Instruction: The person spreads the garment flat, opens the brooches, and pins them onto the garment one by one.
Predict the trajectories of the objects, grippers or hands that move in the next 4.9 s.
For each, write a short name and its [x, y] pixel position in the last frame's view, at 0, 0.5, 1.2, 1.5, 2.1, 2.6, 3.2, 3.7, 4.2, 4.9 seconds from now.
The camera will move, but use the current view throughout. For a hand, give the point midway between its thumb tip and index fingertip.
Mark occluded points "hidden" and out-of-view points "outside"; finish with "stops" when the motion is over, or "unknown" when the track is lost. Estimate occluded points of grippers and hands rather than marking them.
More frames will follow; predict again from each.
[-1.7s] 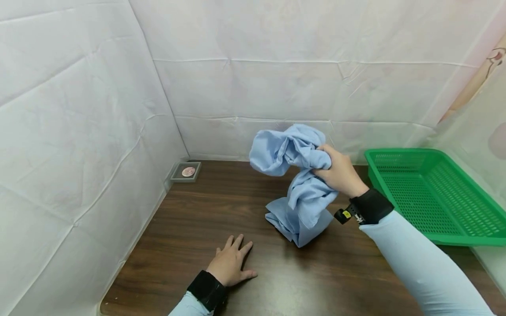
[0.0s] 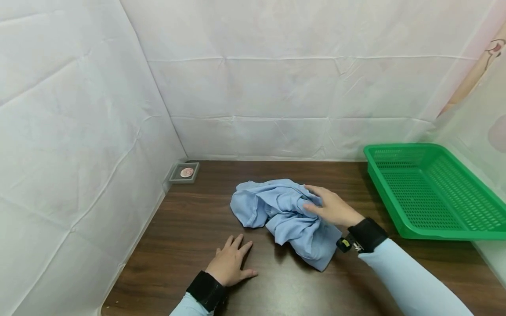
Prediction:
light blue button-up shirt: [286, 216] [287, 216] [289, 214] [289, 214] [287, 216] [291, 212] [293, 208] [289, 207] [285, 207] [281, 208]
left hand: [254, 258] [260, 227] [293, 215] [285, 220] [280, 221] [268, 212] [250, 194] [238, 192] [224, 192] [211, 200]
right hand: [305, 197] [329, 212] [314, 227] [310, 230] [315, 226] [328, 206] [343, 187] [341, 180] [338, 180] [341, 185]

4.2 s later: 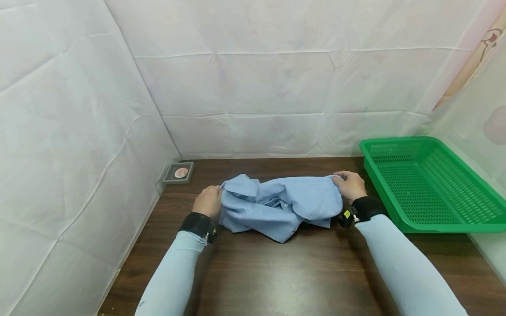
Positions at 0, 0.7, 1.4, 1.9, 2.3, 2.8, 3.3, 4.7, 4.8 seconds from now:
left hand: [220, 192] [206, 200] [276, 212] [283, 235] [270, 250] [236, 251] [215, 241] [256, 187] [256, 188]
right hand: [335, 176] [338, 182] [296, 222] [305, 213] [312, 197] [326, 185] [332, 183] [315, 181] [314, 182]

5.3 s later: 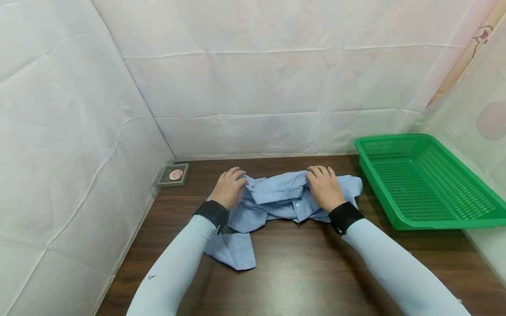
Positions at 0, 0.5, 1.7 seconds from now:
left hand: [244, 187] [235, 181] unknown

